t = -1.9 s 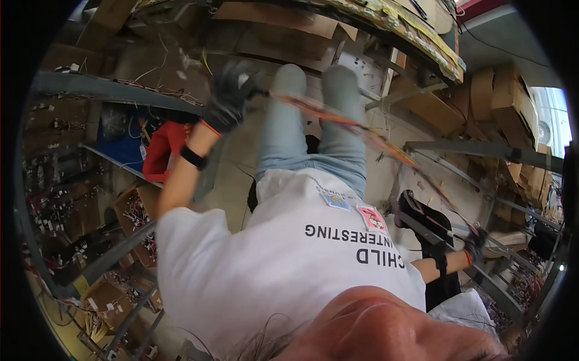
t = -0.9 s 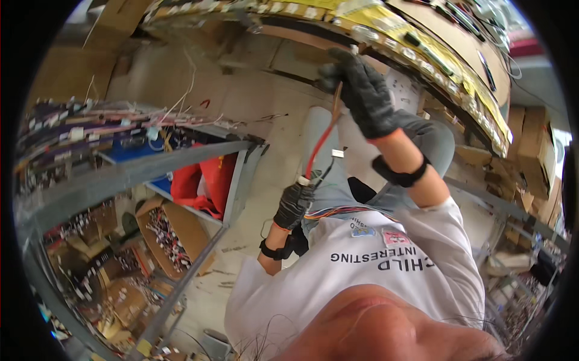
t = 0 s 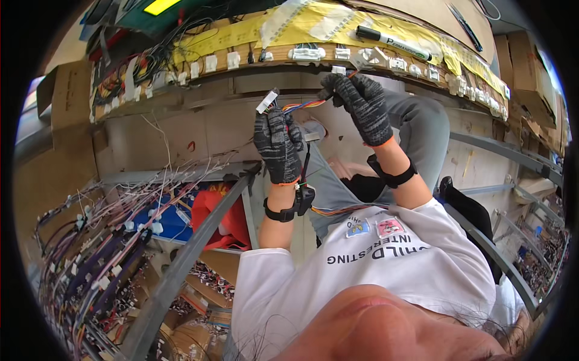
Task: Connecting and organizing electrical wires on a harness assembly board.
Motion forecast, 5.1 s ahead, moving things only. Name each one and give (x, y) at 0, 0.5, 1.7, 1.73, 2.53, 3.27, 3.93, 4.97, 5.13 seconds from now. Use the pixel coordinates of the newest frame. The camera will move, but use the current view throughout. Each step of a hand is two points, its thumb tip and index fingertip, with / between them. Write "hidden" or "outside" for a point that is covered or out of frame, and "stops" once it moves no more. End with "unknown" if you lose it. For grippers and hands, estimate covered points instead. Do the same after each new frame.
multicolored wire harness with white connectors: (309, 185) (313, 174) (321, 170) (324, 171) (325, 167) (324, 167) (343, 152) (388, 168) (393, 158)
left hand: (279, 110)/(285, 109) (285, 102)/(292, 98) (297, 80)/(302, 74) (300, 77)/(306, 72) (301, 87)/(312, 69) (291, 86)/(302, 67) (250, 76)/(271, 71) (381, 155)/(382, 144) (382, 149)/(383, 142)
right hand: (341, 82)/(330, 79) (344, 74)/(334, 76) (376, 78)/(370, 68) (390, 82)/(384, 67) (368, 82)/(358, 85) (370, 75)/(361, 78) (367, 64)/(359, 70) (396, 101)/(388, 91) (382, 88)/(374, 82)

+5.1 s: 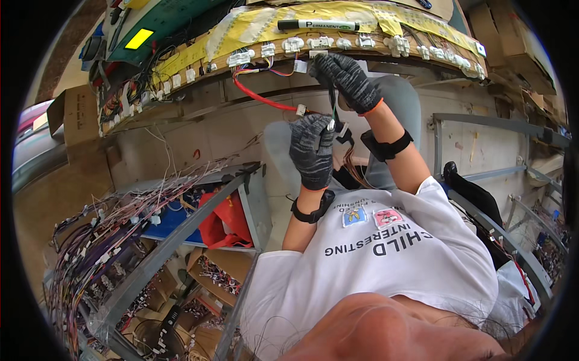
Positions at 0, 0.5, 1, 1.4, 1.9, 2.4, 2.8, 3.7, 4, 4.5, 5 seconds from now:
multicolored wire harness with white connectors: (344, 135) (344, 125) (349, 123) (348, 120) (352, 133) (363, 130) (356, 106) (392, 153) (407, 141) (399, 131) (405, 110)
left hand: (328, 128)/(326, 120) (324, 105)/(324, 101) (328, 97)/(327, 94) (322, 105)/(317, 99) (329, 111)/(339, 111) (345, 93)/(351, 86) (360, 159)/(365, 150) (359, 203)/(367, 197) (325, 189)/(324, 165) (406, 118)/(403, 102) (397, 82)/(387, 75)
right hand: (321, 70)/(316, 67) (326, 65)/(316, 59) (320, 74)/(315, 56) (346, 77)/(339, 66) (350, 76)/(340, 57) (353, 77)/(348, 75) (364, 58)/(356, 61) (458, 138)/(446, 133) (434, 139)/(423, 148) (423, 110)/(416, 110) (420, 87)/(406, 83)

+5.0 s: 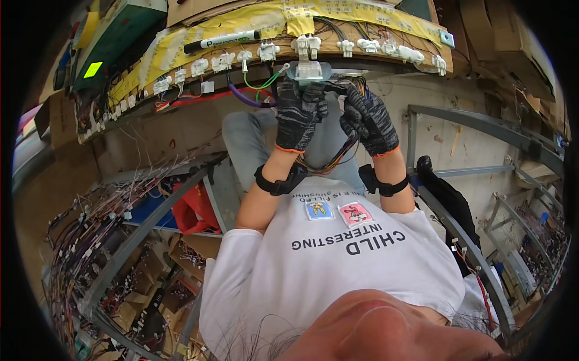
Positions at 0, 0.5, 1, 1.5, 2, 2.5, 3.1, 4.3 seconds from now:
multicolored wire harness with white connectors: (330, 117) (343, 108) (323, 128) (335, 128) (327, 110) (317, 97) (315, 99) (332, 125)
left hand: (319, 87)/(314, 78) (291, 72)/(308, 72) (303, 174)/(320, 159) (364, 166)/(368, 152) (353, 141)/(362, 134) (355, 122)/(356, 111) (341, 122)/(348, 110) (353, 165)/(370, 159)
right hand: (349, 91)/(335, 86) (379, 85)/(370, 86) (421, 112)/(417, 104) (340, 185)/(338, 169) (351, 115)/(354, 101) (346, 74)/(347, 65) (346, 65)/(350, 59) (358, 177)/(353, 169)

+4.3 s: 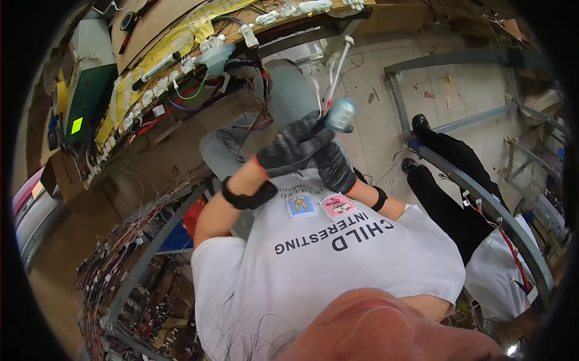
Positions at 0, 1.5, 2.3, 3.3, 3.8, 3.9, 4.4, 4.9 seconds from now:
multicolored wire harness with white connectors: (271, 104) (262, 93) (269, 82) (276, 101) (297, 92) (292, 95) (289, 96) (283, 83)
left hand: (307, 136)/(321, 124) (295, 107)/(301, 101) (310, 100)/(309, 79) (319, 128)/(326, 94) (342, 112)/(352, 105) (324, 121)/(342, 99) (334, 127)/(344, 120) (336, 117)/(347, 94)
right hand: (317, 147)/(308, 141) (319, 33)/(316, 30) (298, 27)/(289, 33) (364, 76)/(358, 76) (355, 110)/(356, 90) (347, 89)/(357, 76) (336, 83)/(327, 73) (317, 37)/(316, 36)

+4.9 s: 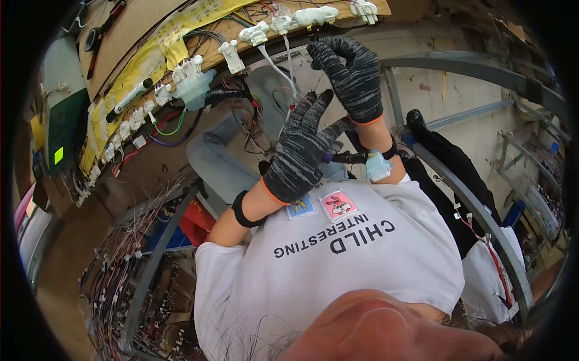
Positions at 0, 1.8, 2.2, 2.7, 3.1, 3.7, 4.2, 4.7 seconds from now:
multicolored wire harness with white connectors: (276, 108) (275, 107) (273, 107) (272, 113) (278, 100) (273, 138) (214, 145) (214, 145)
black and white permanent marker: (128, 99) (128, 99) (128, 99) (128, 99) (128, 99) (128, 99) (128, 99) (133, 77)
left hand: (335, 144)/(348, 119) (326, 156)/(340, 128) (320, 159)/(336, 133) (323, 171)/(330, 152) (370, 81)/(373, 73) (220, 161)/(231, 139) (132, 118)/(126, 106) (176, 191)/(166, 183)
right hand: (317, 52)/(315, 50) (339, 37)/(332, 35) (335, 37)/(331, 37) (346, 36)/(341, 35) (369, 65)/(370, 49) (379, 43)/(385, 33) (335, 59)/(366, 23) (126, 96)/(137, 92)

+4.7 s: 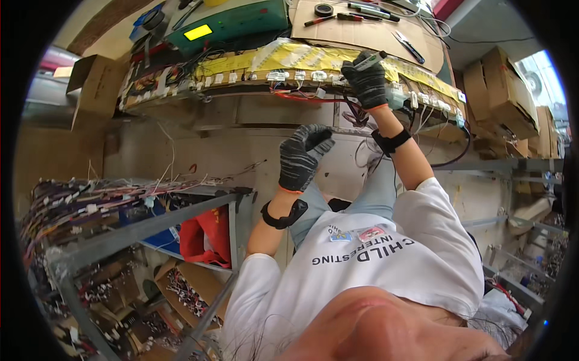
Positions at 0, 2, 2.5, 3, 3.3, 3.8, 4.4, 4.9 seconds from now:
multicolored wire harness with white connectors: (371, 126) (394, 178) (347, 208) hidden hidden hidden hidden hidden
black and white permanent marker: (369, 61) (347, 55) (347, 55) (347, 55) (347, 55) (347, 55) (347, 55) hidden
multicolored wire harness with white connectors: hidden hidden hidden hidden hidden (148, 329) (355, 183) (450, 185)
left hand: (330, 144)/(327, 132) (394, 92)/(396, 96) (311, 223)/(299, 204) (348, 262)/(355, 246) unknown
right hand: (345, 63)/(355, 69) (376, 207)/(373, 199) (453, 137)/(456, 126) (316, 193)/(305, 176) (270, 194)/(260, 176) (316, 209)/(306, 192) (369, 141)/(363, 139) (487, 209)/(489, 203)

